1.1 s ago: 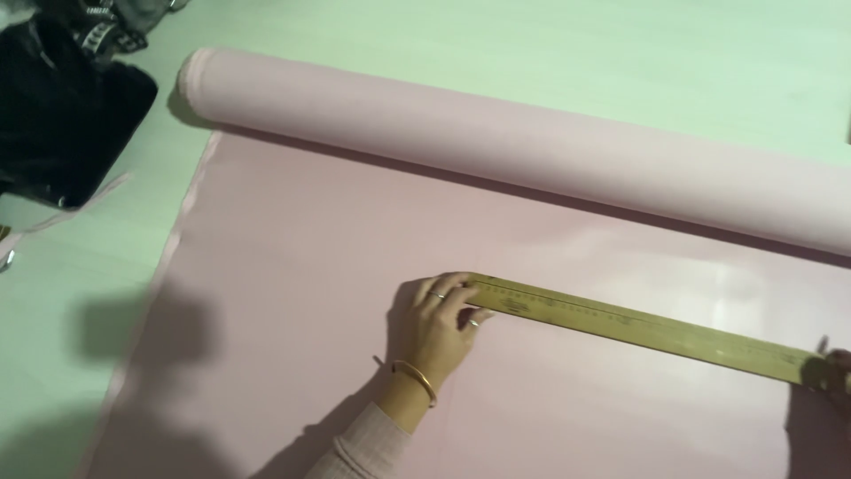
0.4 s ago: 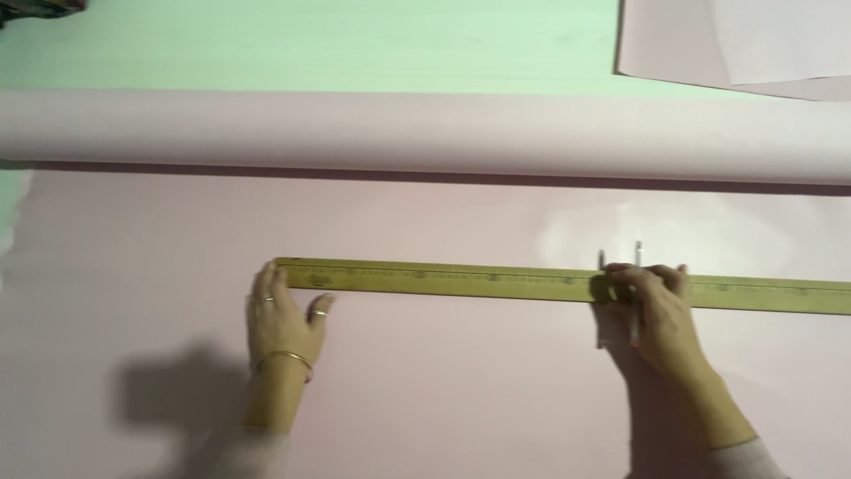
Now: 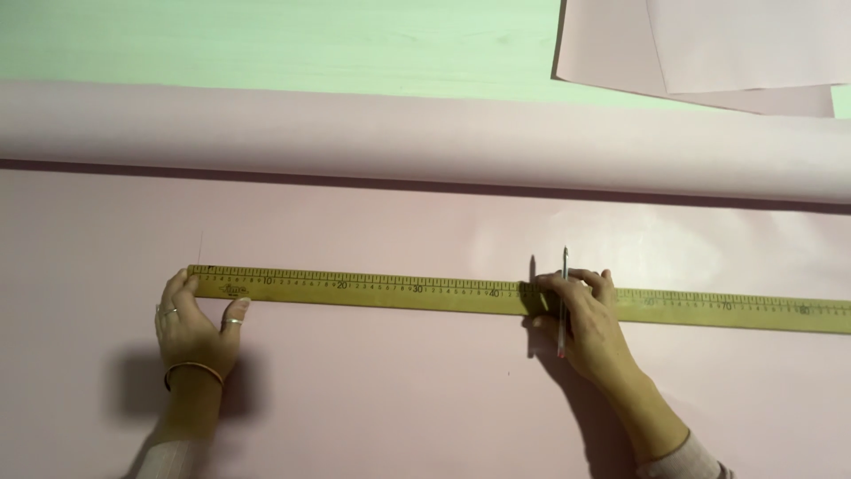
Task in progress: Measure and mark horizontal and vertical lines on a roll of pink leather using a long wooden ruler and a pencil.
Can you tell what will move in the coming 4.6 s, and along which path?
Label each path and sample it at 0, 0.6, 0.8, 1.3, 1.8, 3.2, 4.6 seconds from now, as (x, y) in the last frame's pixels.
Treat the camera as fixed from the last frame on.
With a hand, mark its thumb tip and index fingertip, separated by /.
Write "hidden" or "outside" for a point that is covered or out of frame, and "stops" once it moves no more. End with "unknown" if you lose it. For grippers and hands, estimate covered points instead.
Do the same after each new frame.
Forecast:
long wooden ruler: (565, 301) (571, 301) (570, 302) (571, 307) (577, 307) outside outside
pen with red end: (562, 302) (566, 269) (564, 270) (561, 275) (587, 291) outside outside
left hand: (244, 303)/(190, 280) (245, 304)/(192, 280) (245, 304)/(192, 279) (245, 305)/(193, 280) (245, 309)/(189, 285) (498, 436)/(529, 338) (488, 434)/(517, 337)
right hand: (539, 317)/(543, 280) (540, 276)/(539, 280) (539, 275)/(537, 279) (535, 277)/(534, 279) (564, 295)/(561, 276) outside outside

